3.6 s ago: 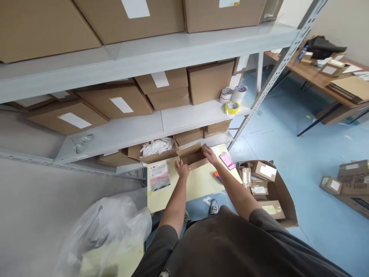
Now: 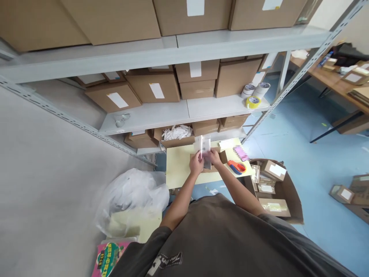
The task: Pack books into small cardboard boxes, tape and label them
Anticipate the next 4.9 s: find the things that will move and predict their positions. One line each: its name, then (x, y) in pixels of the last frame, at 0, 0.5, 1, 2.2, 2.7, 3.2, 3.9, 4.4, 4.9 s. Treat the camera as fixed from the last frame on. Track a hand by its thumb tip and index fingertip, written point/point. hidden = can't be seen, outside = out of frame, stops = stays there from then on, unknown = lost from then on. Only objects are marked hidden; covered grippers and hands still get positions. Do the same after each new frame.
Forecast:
plastic-wrapped book: (202, 149) (214, 153) (203, 157) (202, 161) (204, 160) (194, 161) stops
small cardboard box: (204, 164) (204, 164) (207, 160) (207, 160) (206, 161) (206, 162) (195, 161) stops
left hand: (203, 159)/(201, 151) (210, 162)/(211, 157) (201, 169)/(200, 169) (200, 169)/(199, 169) (199, 170)/(197, 169) (195, 167)/(189, 156) (185, 173)/(188, 161) (187, 170)/(187, 164) (188, 171)/(186, 165)

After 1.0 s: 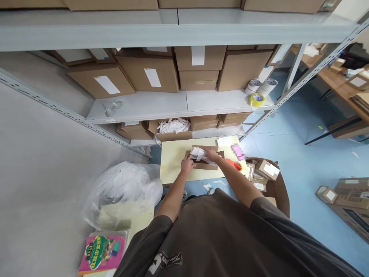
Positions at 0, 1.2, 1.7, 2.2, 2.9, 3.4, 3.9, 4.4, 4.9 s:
plastic-wrapped book: (199, 155) (198, 158) (200, 158) (190, 159) (190, 159) (190, 159) (190, 159) (190, 159) hidden
small cardboard box: (203, 158) (203, 158) (202, 159) (202, 160) (191, 159) stops
left hand: (196, 166)/(195, 166) (195, 166)/(194, 167) (194, 167)/(192, 166) (190, 164)/(184, 152) (180, 169)/(183, 158) (181, 167)/(182, 160) (182, 168)/(181, 161) (183, 161)/(177, 148) (182, 161)/(182, 158)
right hand: (204, 156)/(204, 151) (204, 162)/(201, 157) (208, 158)/(207, 154) (214, 161)/(213, 155) (198, 167)/(201, 158) (198, 167)/(201, 158) (199, 168)/(199, 161) (199, 162)/(203, 149) (201, 162)/(198, 157)

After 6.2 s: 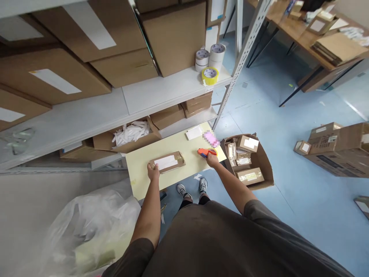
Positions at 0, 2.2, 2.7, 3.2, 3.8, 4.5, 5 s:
small cardboard box: (167, 162) (160, 171) (160, 171) (160, 171) (165, 169) (166, 166) (164, 165)
orange and blue tape dispenser: (206, 154) (169, 164) (165, 165) (164, 164) (171, 163) (199, 155) (195, 155)
right hand: (204, 158)/(204, 155) (167, 167)/(173, 164) (161, 169)/(167, 165) (159, 169)/(168, 164) (168, 167)/(176, 160) (195, 158)/(201, 154) (190, 157)/(198, 155)

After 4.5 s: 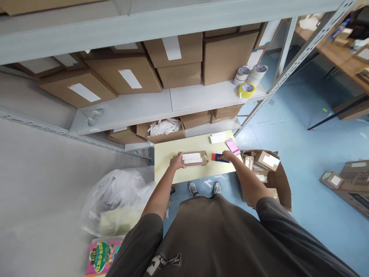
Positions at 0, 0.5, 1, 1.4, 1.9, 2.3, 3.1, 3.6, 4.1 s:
small cardboard box: (192, 159) (192, 158) (192, 158) (190, 157) (189, 156) (204, 155) (200, 159) (199, 158) (202, 155)
orange and blue tape dispenser: (220, 158) (217, 156) (206, 150) (218, 148) (209, 154) (211, 151) (233, 154) (222, 158) (222, 152)
left hand: (188, 168)/(185, 152) (208, 164)/(209, 147) (190, 163)/(190, 146) (185, 166)/(184, 148) (200, 165)/(203, 147) (197, 161)/(199, 142) (191, 169)/(191, 152) (207, 168)/(209, 151) (206, 161)/(207, 142)
right hand: (217, 159)/(223, 157) (214, 157)/(220, 157) (202, 154)/(208, 149) (214, 151)/(220, 148) (204, 155)/(211, 154) (209, 155)/(215, 152) (229, 155)/(235, 151) (218, 158)/(224, 156) (219, 153)/(225, 153)

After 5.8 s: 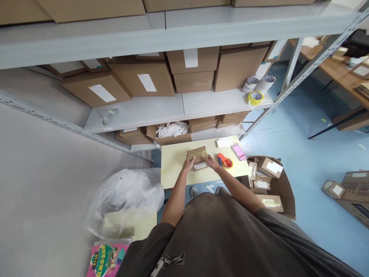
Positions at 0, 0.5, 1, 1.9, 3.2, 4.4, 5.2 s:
small cardboard box: (198, 158) (205, 151) (203, 154) (203, 157) stops
white shipping label: (224, 142) (224, 142) (224, 142) (222, 141) (213, 141) (200, 143) (193, 143)
left hand: (197, 158)/(190, 152) (204, 163)/(199, 151) (201, 164)/(199, 161) (219, 143)/(217, 144) (211, 138)/(209, 139) (201, 146)/(200, 147) (196, 150)/(196, 151)

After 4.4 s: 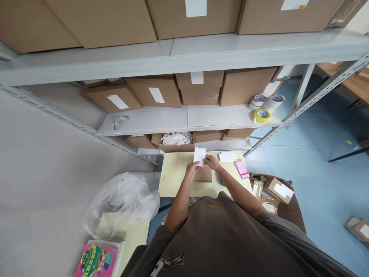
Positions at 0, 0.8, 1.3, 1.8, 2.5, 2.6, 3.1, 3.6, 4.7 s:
white shipping label: (199, 156) (191, 156) (202, 163) (206, 168) (206, 171) (206, 171) (213, 168) (213, 168) (151, 163)
label backing paper: hidden hidden hidden hidden hidden hidden hidden (211, 157) (183, 139)
left hand: (200, 160)/(199, 160) (194, 164)/(194, 164) (202, 165)/(200, 161) (205, 167)/(206, 165) (208, 169)/(207, 166) (208, 169)/(207, 166) (212, 166)/(210, 165) (211, 166)/(210, 166) (151, 170)/(155, 170)
right hand: (201, 158)/(205, 162) (198, 165)/(199, 167) (205, 166)/(205, 169) (205, 167)/(204, 169) (206, 168)/(206, 170) (206, 168)/(206, 169) (214, 169)/(215, 169) (217, 166)/(219, 168) (180, 138)/(182, 138)

